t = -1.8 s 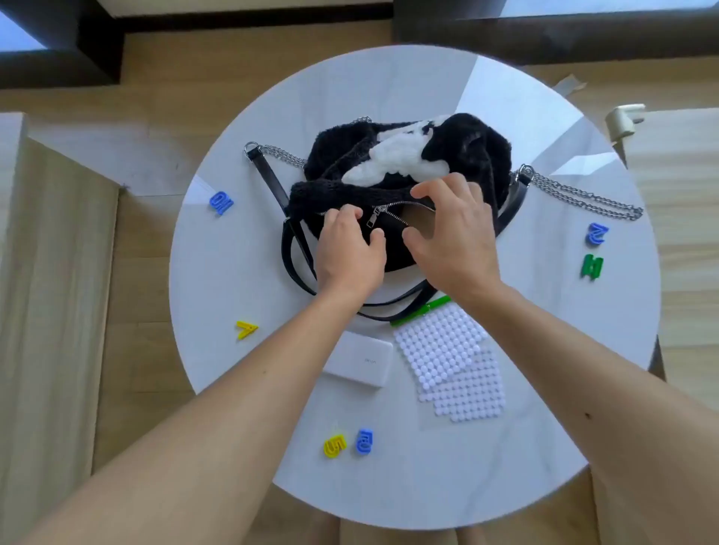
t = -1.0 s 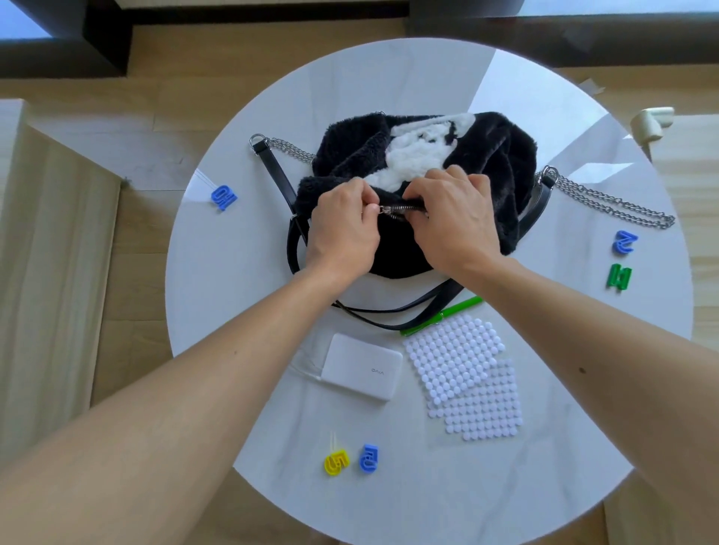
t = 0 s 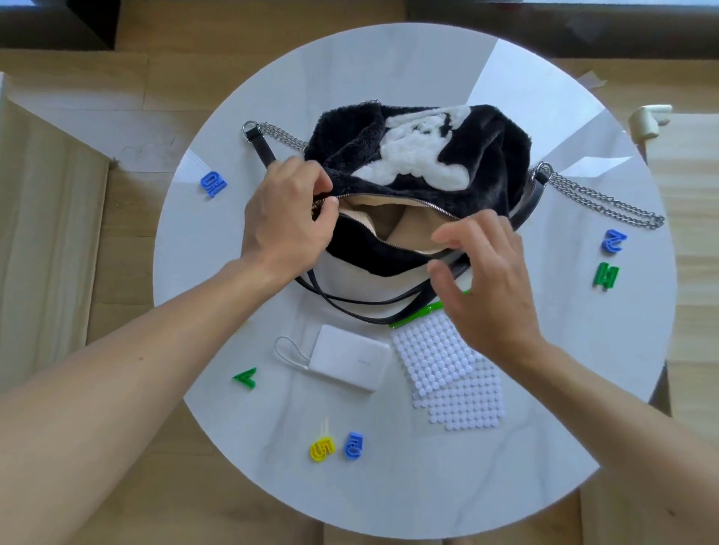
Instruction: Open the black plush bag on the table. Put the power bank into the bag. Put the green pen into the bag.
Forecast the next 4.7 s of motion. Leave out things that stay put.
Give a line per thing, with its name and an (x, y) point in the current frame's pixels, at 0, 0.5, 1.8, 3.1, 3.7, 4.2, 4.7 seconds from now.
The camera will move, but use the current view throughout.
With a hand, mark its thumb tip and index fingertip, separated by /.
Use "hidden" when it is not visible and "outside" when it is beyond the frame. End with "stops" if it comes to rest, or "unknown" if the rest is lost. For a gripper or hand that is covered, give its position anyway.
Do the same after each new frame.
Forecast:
black plush bag: (413, 185) (408, 188) (418, 163) (409, 161) (414, 172) (422, 176) (426, 178)
white power bank: (349, 357) (348, 358) (440, 222) (383, 176) (394, 183) stops
left hand: (329, 192)/(325, 190) (381, 216)/(393, 208) (369, 181)/(413, 100) (332, 188)/(361, 127) (348, 213)/(363, 149) (339, 220)/(351, 154) (343, 214)/(359, 147)
right hand: (438, 260)/(438, 243) (351, 397)/(353, 361) (439, 239)/(425, 168) (397, 176)/(382, 145) (461, 220)/(439, 173) (445, 325)/(454, 317) (437, 322)/(438, 318)

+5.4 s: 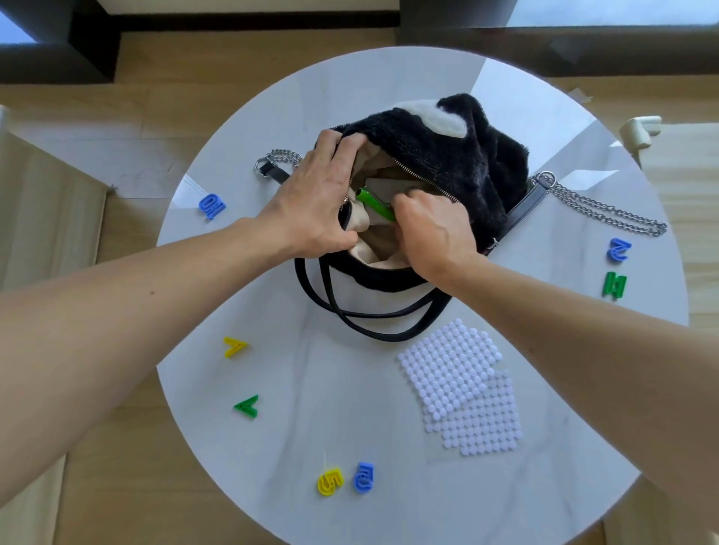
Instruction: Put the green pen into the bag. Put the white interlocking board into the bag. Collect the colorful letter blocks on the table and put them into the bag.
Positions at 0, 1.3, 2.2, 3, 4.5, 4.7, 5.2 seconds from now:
black plush bag: (425, 191) (416, 192) (417, 189) (413, 182) (405, 198) stops
green pen: (385, 210) (394, 231) hidden hidden hidden hidden hidden
white interlocking boards: (461, 387) (450, 385) (431, 229) (397, 196) (397, 212) stops
blue 2-shaped block: (618, 249) (618, 249) (618, 249) (618, 249) (610, 273) (608, 281) (633, 278)
left hand: (353, 231)/(360, 143) (351, 241)/(361, 156) (347, 243)/(361, 155) (350, 232)/(378, 129) (595, 312)/(585, 279) (596, 323)/(584, 307) (624, 261)/(639, 279)
right hand: (409, 216)/(405, 217) (461, 375)/(492, 366) (445, 244)/(477, 216) (404, 217)/(413, 184) (603, 290)/(601, 265) (621, 286)/(606, 271) (646, 288)/(642, 266)

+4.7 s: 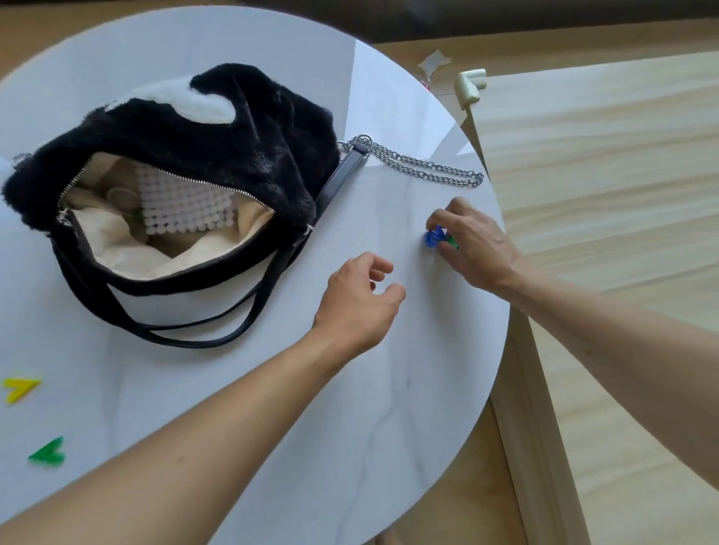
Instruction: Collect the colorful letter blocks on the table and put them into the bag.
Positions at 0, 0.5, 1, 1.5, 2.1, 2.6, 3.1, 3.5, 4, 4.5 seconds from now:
blue 2-shaped block: (435, 237) (439, 232) (381, 319) hidden hidden hidden hidden hidden hidden hidden
green H-shaped block: (452, 242) (452, 242) (433, 257) hidden hidden hidden (122, 485) (135, 465) hidden hidden
yellow 5-shaped block: (151, 514) (151, 514) (151, 514) (151, 514) (180, 513) (145, 452) (163, 425) (166, 406) (18, 472) outside
blue 5-shaped block: (203, 495) (203, 495) (203, 495) (203, 495) hidden hidden (163, 405) hidden hidden hidden
left hand: (399, 283)/(394, 269) (422, 216)/(444, 232) (365, 266)/(398, 292) (91, 452)/(105, 496) (45, 471)/(74, 498) (77, 454)/(105, 482) (70, 459)/(104, 476) (79, 437)/(117, 450) outside/(1, 444) outside
right hand: (445, 240)/(432, 228) (448, 240)/(440, 219) (425, 268)/(431, 255) outside/(170, 470) (188, 503)/(165, 512) (159, 446)/(126, 439) (167, 428)/(153, 418) (171, 410)/(158, 403) outside (44, 443)/(17, 412)

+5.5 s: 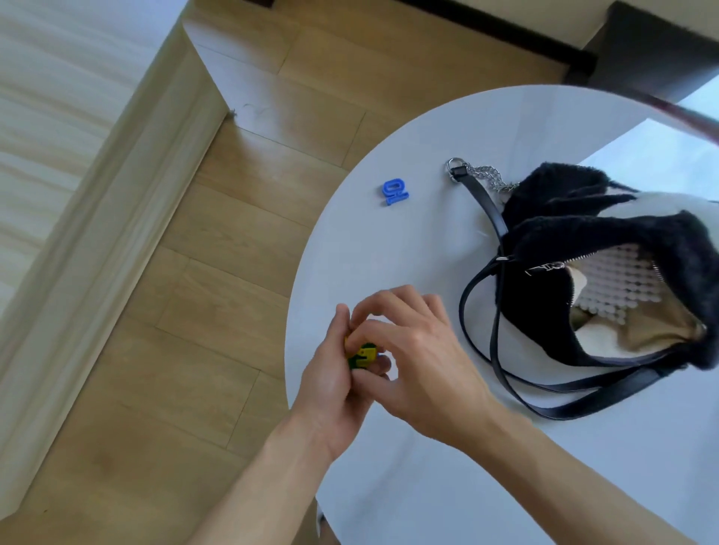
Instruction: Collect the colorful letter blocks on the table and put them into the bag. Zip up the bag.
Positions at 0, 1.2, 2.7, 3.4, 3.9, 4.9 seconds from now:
black plush bag: (618, 258) (618, 258) (618, 258) (615, 271) (622, 275) (604, 268)
blue 10-shaped block: (394, 191) (417, 284) hidden hidden hidden hidden
left hand: (344, 302)/(388, 323) (419, 223)/(446, 263) (536, 229)/(561, 213) (544, 247)/(530, 262) (556, 282)/(570, 256) (501, 288)/(519, 261)
right hand: (358, 370)/(352, 358) (422, 279)/(419, 271) (656, 339)/(681, 319) (541, 276)/(564, 291) (585, 271)/(565, 281) (633, 341)/(628, 358)

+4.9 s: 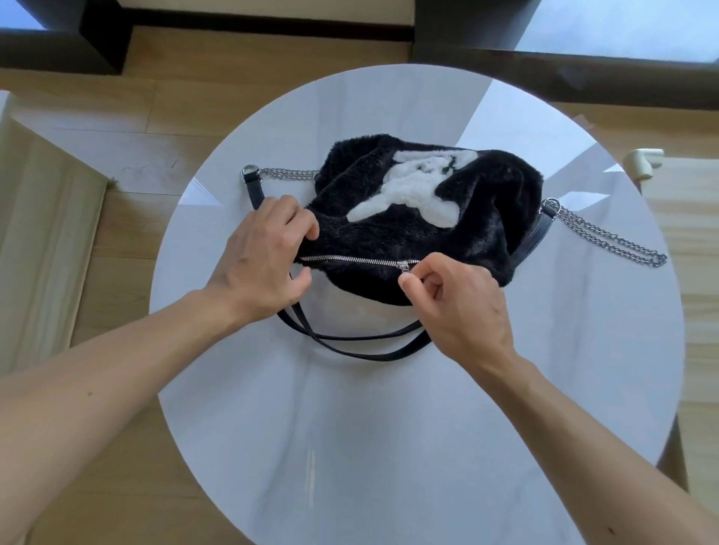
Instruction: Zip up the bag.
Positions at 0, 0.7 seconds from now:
left hand: (305, 265)/(308, 237) (370, 282)/(378, 251)
right hand: (408, 273)/(417, 287) (491, 283)/(470, 265)

